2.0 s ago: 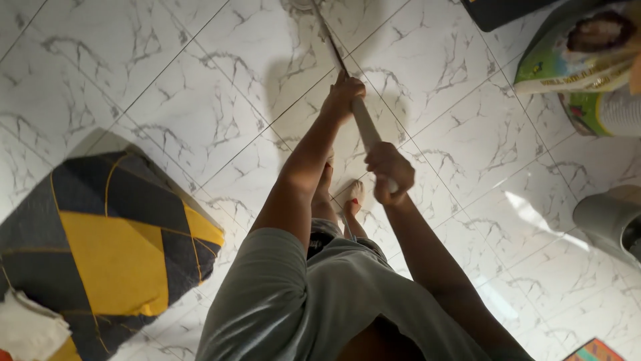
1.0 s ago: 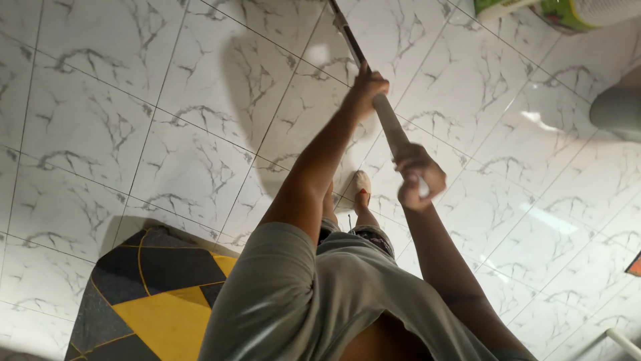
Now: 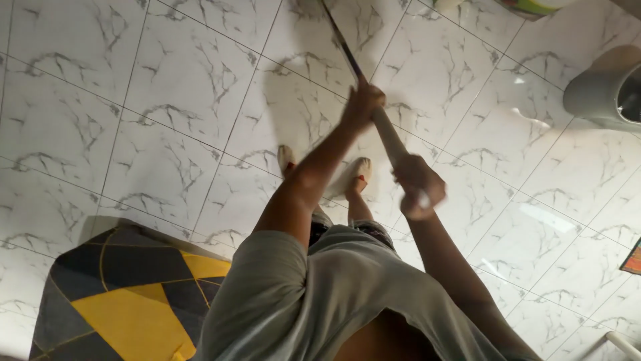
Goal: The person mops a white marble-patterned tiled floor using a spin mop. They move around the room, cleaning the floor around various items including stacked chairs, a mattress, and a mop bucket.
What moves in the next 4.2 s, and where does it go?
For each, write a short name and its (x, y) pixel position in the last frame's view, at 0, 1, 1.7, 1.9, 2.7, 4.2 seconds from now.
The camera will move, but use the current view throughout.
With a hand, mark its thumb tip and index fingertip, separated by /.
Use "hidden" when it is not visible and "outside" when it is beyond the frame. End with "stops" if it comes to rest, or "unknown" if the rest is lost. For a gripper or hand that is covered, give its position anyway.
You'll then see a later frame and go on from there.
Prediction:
spin mop with long grey handle: (379, 115) (465, 193) (454, 141) (454, 152) (272, 229) (438, 107)
left hand: (381, 109)/(381, 105) (447, 180)/(448, 180) (441, 128)/(441, 130) (444, 139)/(446, 138) (282, 196)/(280, 194) (431, 92)/(432, 85)
right hand: (416, 185)/(403, 182) (545, 295)/(516, 269) (504, 215)/(487, 210) (552, 247)/(520, 230) (302, 282)/(306, 273) (586, 129)/(614, 130)

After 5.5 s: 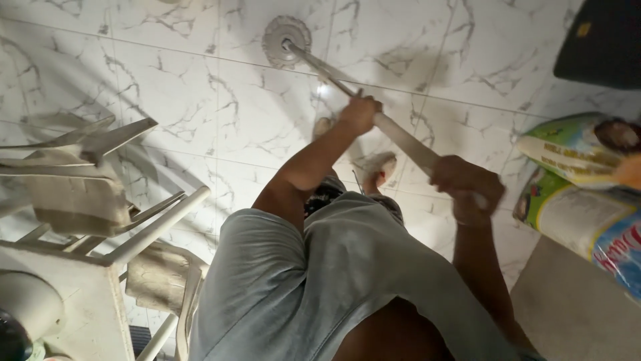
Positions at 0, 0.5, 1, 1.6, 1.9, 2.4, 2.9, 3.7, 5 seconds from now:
spin mop with long grey handle: (381, 120) (536, 204) (466, 182) (242, 139) (284, 159) (301, 176) (234, 161) (420, 216) (336, 226)
left hand: (374, 116)/(379, 113) (521, 193)/(525, 193) (455, 171)/(456, 166) (256, 126)/(254, 118) (301, 139)/(295, 139) (322, 153)/(321, 154) (254, 143)/(248, 140) (413, 196)/(419, 190) (341, 195)/(339, 190)
right hand: (465, 194)/(448, 191) (623, 321)/(633, 322) (592, 292)/(583, 283) (263, 193)/(268, 194) (310, 221)/(312, 220) (342, 258)/(351, 250) (254, 218)/(259, 219) (485, 328)/(474, 325) (377, 324)/(375, 313)

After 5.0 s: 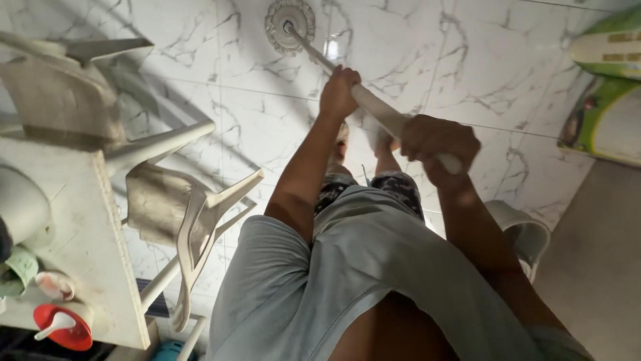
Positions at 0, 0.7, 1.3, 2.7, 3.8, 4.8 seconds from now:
spin mop with long grey handle: (359, 93) (386, 141) (531, 246) (375, 209) (324, 193) (321, 179)
left hand: (361, 89)/(359, 82) (387, 137)/(386, 131) (520, 238)/(519, 233) (386, 191)/(382, 183) (343, 173)/(339, 170) (336, 155)/(336, 153)
right hand: (423, 156)/(417, 154) (454, 228)/(444, 223) outside (436, 317)/(433, 310) (355, 293)/(365, 287) (350, 272)/(355, 267)

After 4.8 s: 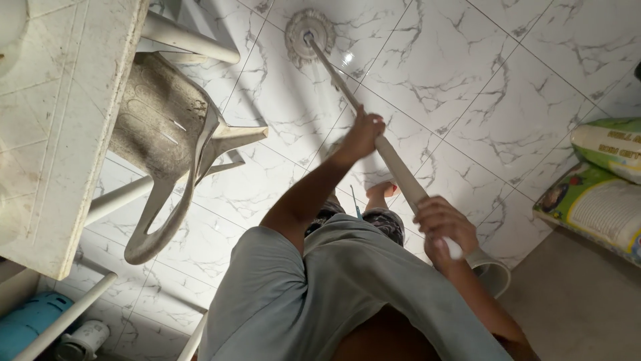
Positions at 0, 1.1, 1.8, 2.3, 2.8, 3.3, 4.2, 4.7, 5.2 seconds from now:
spin mop with long grey handle: (382, 143) (338, 91) (459, 292) (479, 336) (422, 272) (306, 187) (441, 352) outside (359, 275)
left hand: (379, 134)/(380, 132) (334, 87)/(336, 82) (437, 268)/(444, 269) (461, 313)/(463, 311) (414, 245)/(409, 243) (308, 163)/(305, 161) (433, 329)/(430, 326) (448, 337)/(449, 337) (356, 238)/(357, 237)
right hand: (437, 234)/(429, 235) (370, 164)/(369, 171) outside outside outside (331, 278)/(330, 277) outside outside outside

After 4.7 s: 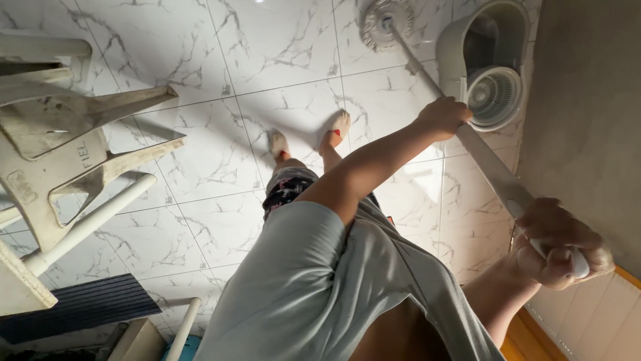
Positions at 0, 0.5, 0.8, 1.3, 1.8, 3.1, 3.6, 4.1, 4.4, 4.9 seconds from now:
spin mop with long grey handle: (464, 131) (268, 120) (199, 123) (331, 159) (375, 120) (396, 183) (391, 156) (382, 125) (431, 175) (443, 134)
left hand: (460, 123)/(463, 123) (283, 104)/(283, 103) (211, 108)/(214, 105) (339, 138)/(341, 138) (370, 99)/(374, 99) (387, 164)/(391, 165) (382, 135)/(384, 136) (371, 103)/(373, 103) (418, 153)/(419, 153) (426, 117)/(425, 118)
right hand: (566, 245)/(551, 234) (319, 195)/(319, 188) (230, 190)/(231, 193) (390, 266)/(381, 252) (407, 218)/(402, 215) (447, 297)/(441, 290) (437, 263)/(429, 253) (424, 220)/(418, 217) (491, 293)/(477, 278) (487, 240)/(476, 232)

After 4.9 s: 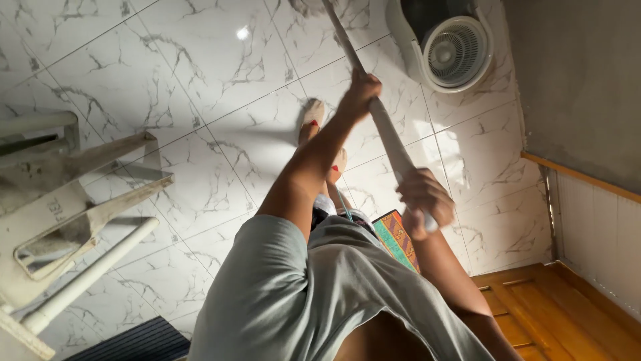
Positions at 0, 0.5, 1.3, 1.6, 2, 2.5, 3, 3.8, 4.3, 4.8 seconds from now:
spin mop with long grey handle: (376, 105) (416, 143) (405, 87) (417, 84) (390, 28) (415, 141) (334, 92) (276, 117) (215, 130) (152, 119)
left hand: (376, 96)/(375, 97) (412, 144)/(412, 143) (400, 99)/(403, 95) (410, 94)/(411, 93) (383, 36)/(387, 32) (408, 134)/(408, 134) (335, 80)/(337, 78) (291, 103)/(292, 101) (241, 114)/(240, 110) (186, 98)/(184, 92)
right hand: (414, 208)/(410, 202) (477, 258)/(471, 258) (444, 191)/(434, 191) (462, 184)/(453, 189) (400, 100)/(396, 107) (524, 255)/(512, 246) (386, 178)/(384, 176) (339, 162)/(341, 159) (231, 180)/(241, 171) (135, 150)/(151, 144)

